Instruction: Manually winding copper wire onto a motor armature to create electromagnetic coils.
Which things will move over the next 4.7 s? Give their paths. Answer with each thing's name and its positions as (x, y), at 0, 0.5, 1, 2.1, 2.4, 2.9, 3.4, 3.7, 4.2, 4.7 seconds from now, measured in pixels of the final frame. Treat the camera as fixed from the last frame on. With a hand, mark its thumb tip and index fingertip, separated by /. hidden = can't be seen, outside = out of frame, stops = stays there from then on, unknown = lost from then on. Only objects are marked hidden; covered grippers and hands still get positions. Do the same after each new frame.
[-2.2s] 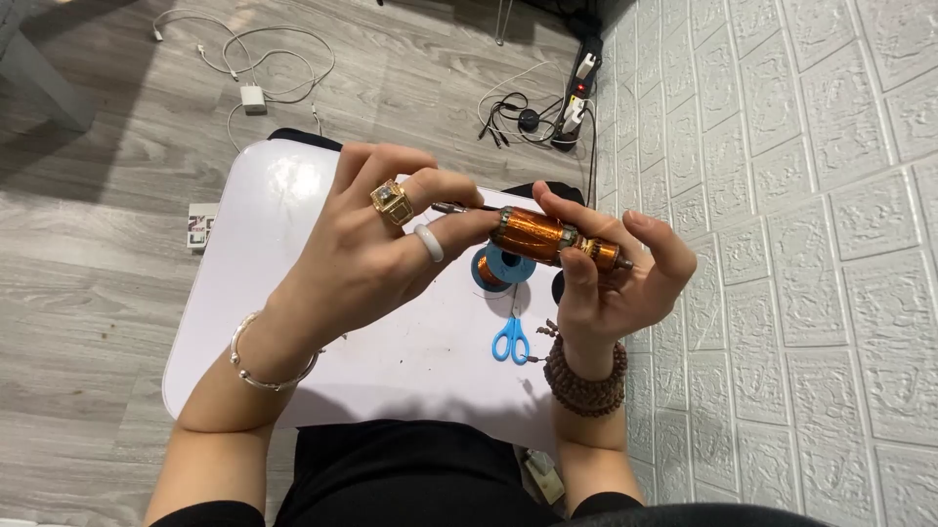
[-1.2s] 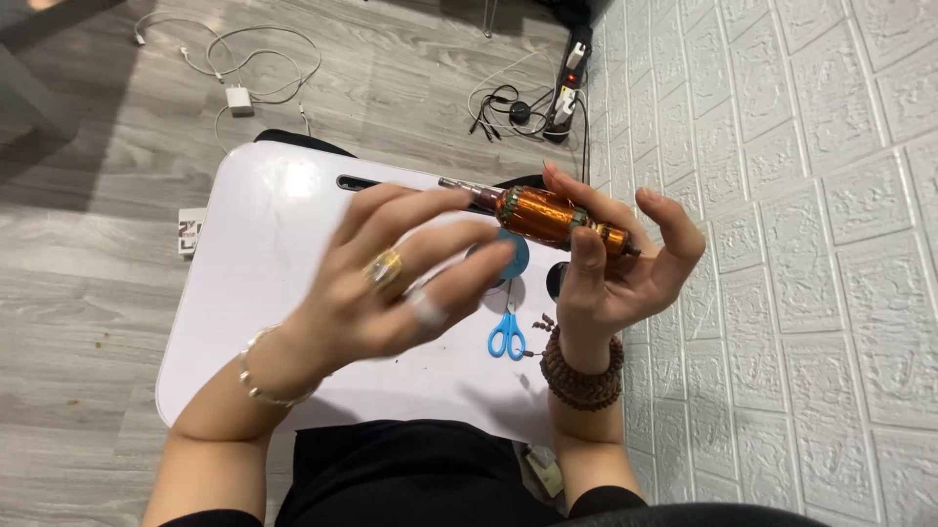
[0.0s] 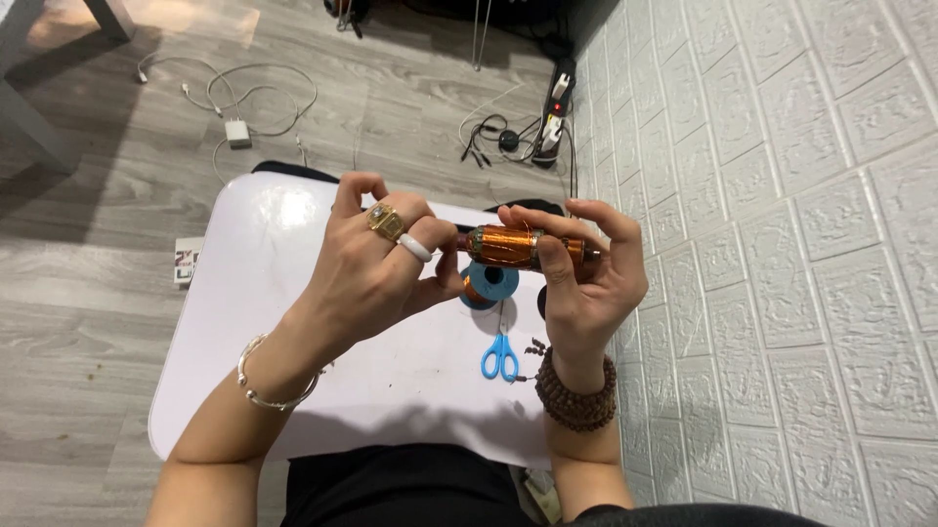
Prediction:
copper-wound motor armature: (513, 246) (536, 239) (586, 237) (654, 243) (567, 258) (535, 268) (545, 298) (545, 301) stops
thin copper wire strand: hidden (455, 222) (443, 205) hidden hidden hidden (436, 392) (442, 402) (438, 402) (442, 409)
left hand: (460, 235)/(444, 241) (443, 222)/(422, 230) (359, 190)/(358, 201) (143, 126)/(158, 128) (440, 308)/(436, 256) (485, 284)/(482, 273) (498, 310)/(486, 307) (494, 313)/(486, 310) (483, 313)/(486, 310) (481, 318)/(486, 319)
right hand: (547, 235)/(568, 210) (576, 226)/(600, 198) (633, 221)/(660, 187) (702, 218)/(727, 189) (601, 238)/(626, 207) (582, 243)/(581, 217) (627, 248)/(588, 239) (626, 251)/(587, 241) (618, 249)/(580, 242) (611, 250)/(575, 243)

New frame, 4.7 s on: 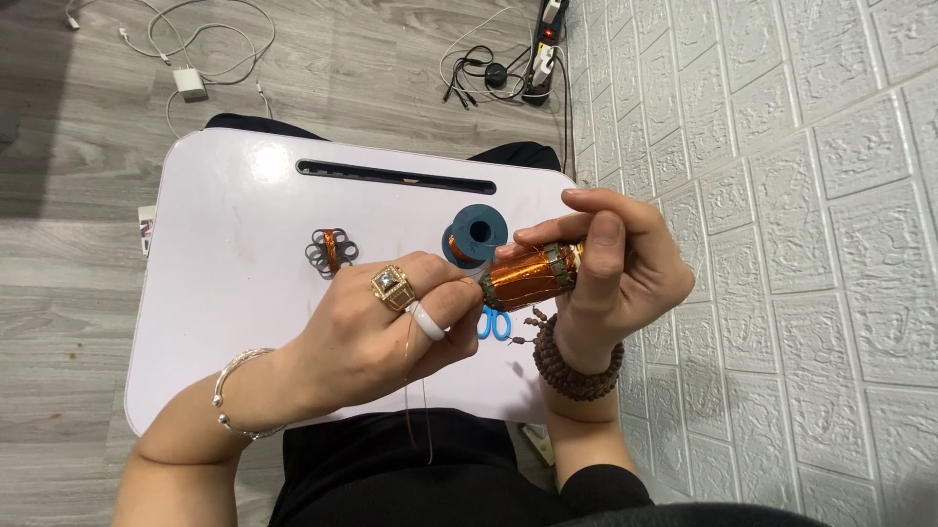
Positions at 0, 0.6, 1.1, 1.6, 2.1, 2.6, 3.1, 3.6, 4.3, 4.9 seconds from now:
copper-wound motor armature: (528, 275) (523, 278) (499, 260) (483, 264) (474, 267) (474, 266) (487, 273) (454, 204) (464, 213) (464, 214)
thin copper wire strand: (424, 395) (421, 395) (407, 373) (417, 350) (415, 357) (417, 371) (409, 363) (387, 376) (430, 391) (439, 378)
left hand: (463, 291)/(468, 293) (463, 288)/(462, 293) (495, 285)/(484, 280) (473, 282)/(462, 277) (474, 281)/(465, 280) (459, 282)/(454, 277) (480, 242)/(532, 247) (434, 223)/(468, 153) (455, 238)/(457, 165) (461, 241)/(467, 169)
right hand: (611, 208)/(569, 199) (611, 216)/(574, 198) (568, 254)/(570, 225) (527, 287)/(541, 251) (525, 293)/(534, 250) (525, 276)/(527, 236) (538, 222)/(506, 195) (490, 229)/(505, 223) stops

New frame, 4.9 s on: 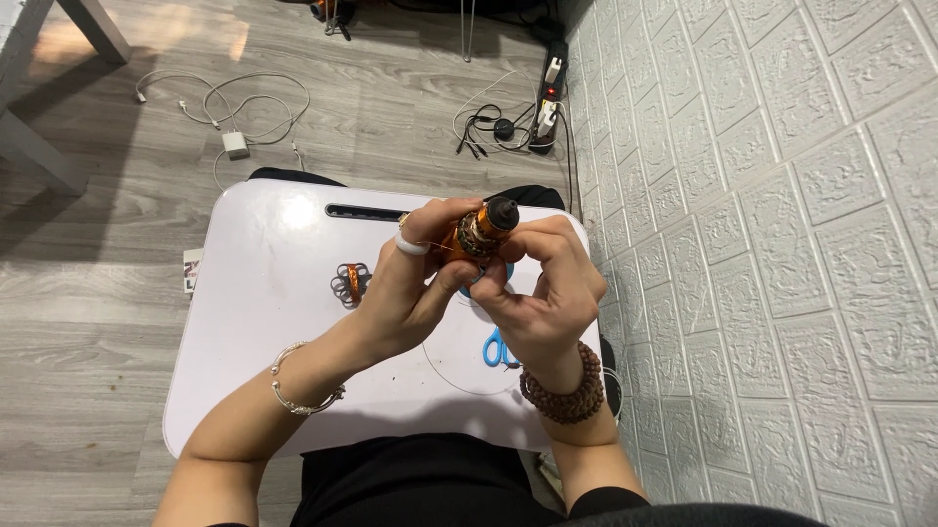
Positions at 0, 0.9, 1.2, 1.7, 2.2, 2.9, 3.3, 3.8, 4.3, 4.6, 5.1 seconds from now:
copper-wound motor armature: (469, 240) (465, 247) (462, 237) (460, 249) (465, 247) (451, 237) (451, 223) (448, 213) stops
thin copper wire strand: (447, 382) (475, 306) (468, 302) (478, 300) (480, 300) (485, 250) (480, 252) (480, 236) (496, 226) (503, 247) (487, 259)
left hand: (467, 264)/(470, 202) (467, 267)/(464, 204) (459, 260)/(466, 194) (462, 274)/(463, 209) (476, 271)/(477, 207) (449, 257)/(450, 196) (453, 244)/(461, 185) (443, 228)/(452, 169) (447, 224)/(461, 168) (441, 221)/(459, 166) (431, 217)/(454, 168)
right hand: (492, 248)/(503, 249) (506, 251)/(521, 249) (496, 249)/(506, 238) (487, 253)/(500, 248) (492, 257)/(505, 254) (508, 239)/(513, 241) (507, 252)/(492, 261) (509, 261)/(486, 269) (533, 266)/(495, 252) (567, 279)/(520, 238) (625, 302)/(612, 244)

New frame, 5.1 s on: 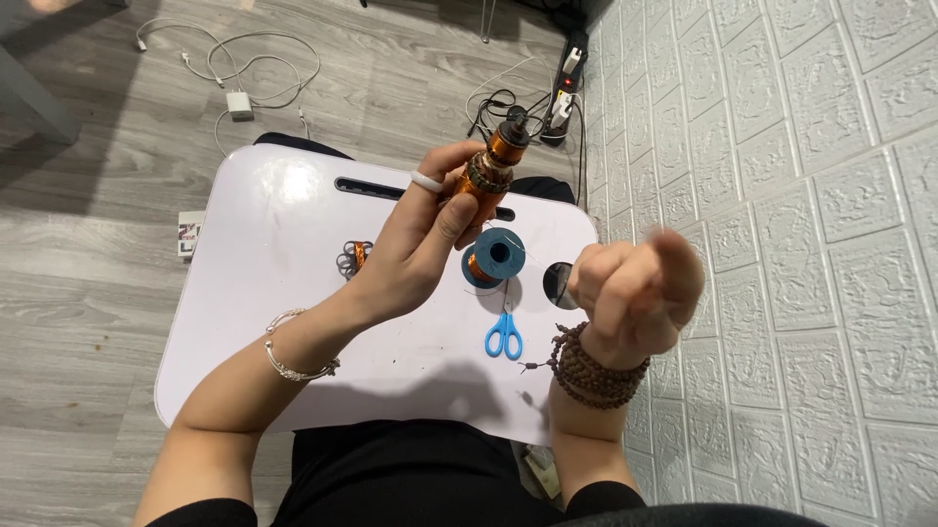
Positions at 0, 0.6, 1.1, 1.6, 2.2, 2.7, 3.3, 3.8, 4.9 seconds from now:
copper-wound motor armature: (481, 187) (465, 167) (397, 128) (443, 173) (470, 192) (405, 154) (334, 119) (301, 110) (332, 101)
thin copper wire strand: (516, 244) hidden hidden hidden (458, 201) (466, 197) (477, 166) (499, 144) hidden
left hand: (463, 196)/(491, 146) (447, 178)/(473, 132) (391, 148)/(392, 90) (446, 189)/(445, 131) (467, 215)/(472, 158) (404, 181)/(404, 114) (329, 150)/(318, 71) (288, 132)/(277, 49) (284, 104)/(329, 56)
right hand: (654, 301)/(652, 241) (690, 303)/(681, 245) (662, 166)/(654, 154) (546, 210)/(556, 175) (481, 221)/(478, 219) (522, 197)/(518, 202) (572, 160)/(568, 166) (620, 141)/(611, 150) (731, 155)/(721, 153)

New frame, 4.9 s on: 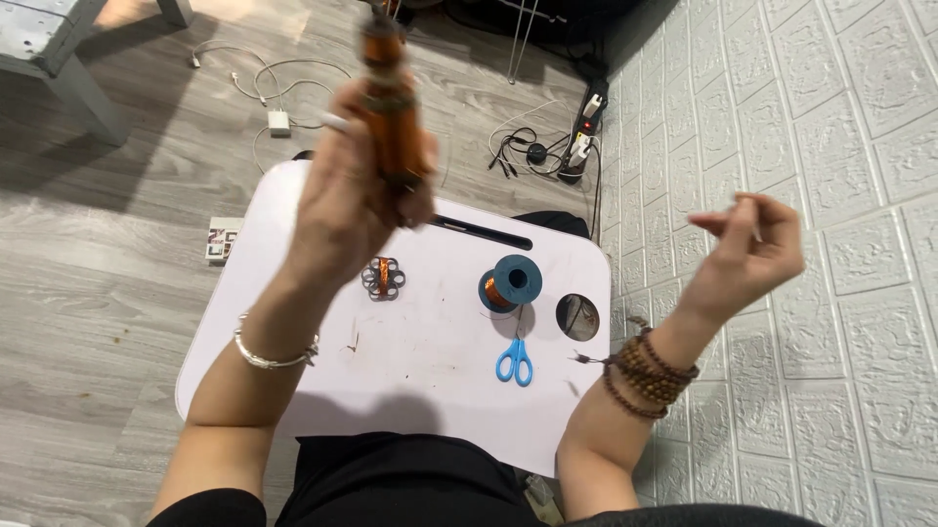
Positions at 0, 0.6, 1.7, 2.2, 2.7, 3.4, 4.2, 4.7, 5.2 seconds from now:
copper-wound motor armature: (393, 129) (519, 237) (542, 251) (535, 262) (539, 243) (506, 226) (508, 228) (519, 235) (517, 236)
thin copper wire strand: hidden (453, 372) (491, 228) (482, 255) (490, 171) (476, 164) (460, 174) stops
left hand: (354, 129)/(393, 90) (492, 237)/(525, 206) (530, 262)/(557, 231) (538, 289)/(550, 232) (517, 226)/(555, 201) (486, 230)/(508, 170) (501, 247)/(508, 172) (511, 259)/(517, 185) (508, 254)/(520, 180)
right hand: (745, 203)/(736, 200) (545, 310)/(554, 281) (572, 277)/(574, 275) (577, 258)/(576, 260) (573, 267)/(580, 269) (509, 266)/(520, 264) (508, 269)/(519, 267) (513, 272)/(529, 279) (516, 276)/(530, 275)

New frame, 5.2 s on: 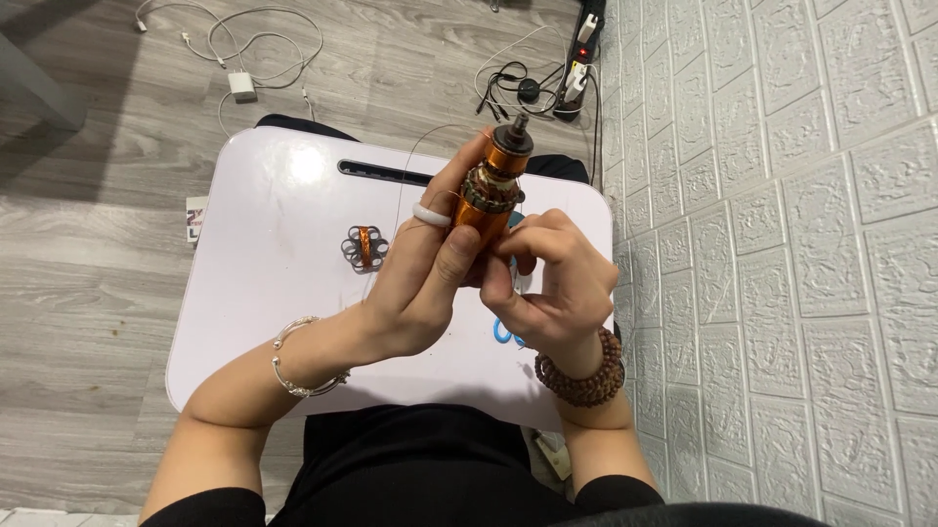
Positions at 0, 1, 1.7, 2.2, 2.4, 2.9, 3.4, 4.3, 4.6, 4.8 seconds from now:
copper-wound motor armature: (485, 206) (479, 211) (453, 196) (461, 203) (433, 172) (418, 144) (385, 125) (448, 184) (451, 191) (421, 161)
thin copper wire strand: (413, 145) (410, 175) (516, 222) (489, 252) (496, 227) (522, 216) (498, 257) (494, 292) (504, 285) (483, 276)
left hand: (474, 231)/(486, 137) (479, 241)/(487, 162) (433, 242)/(459, 137) (428, 221)/(470, 142) (391, 175)/(442, 116) (366, 153)/(431, 87) (436, 175)/(396, 68) (454, 239)/(455, 117) (477, 245)/(463, 122) (463, 210)/(432, 110)
right hand: (491, 251)/(506, 249) (484, 252)/(502, 251) (545, 228)/(544, 233) (492, 269)/(496, 266) (520, 282)/(526, 279) (693, 292)/(665, 296) (632, 410)/(581, 398) (568, 333)/(506, 287) (493, 321)/(488, 283) (475, 462)/(446, 422)

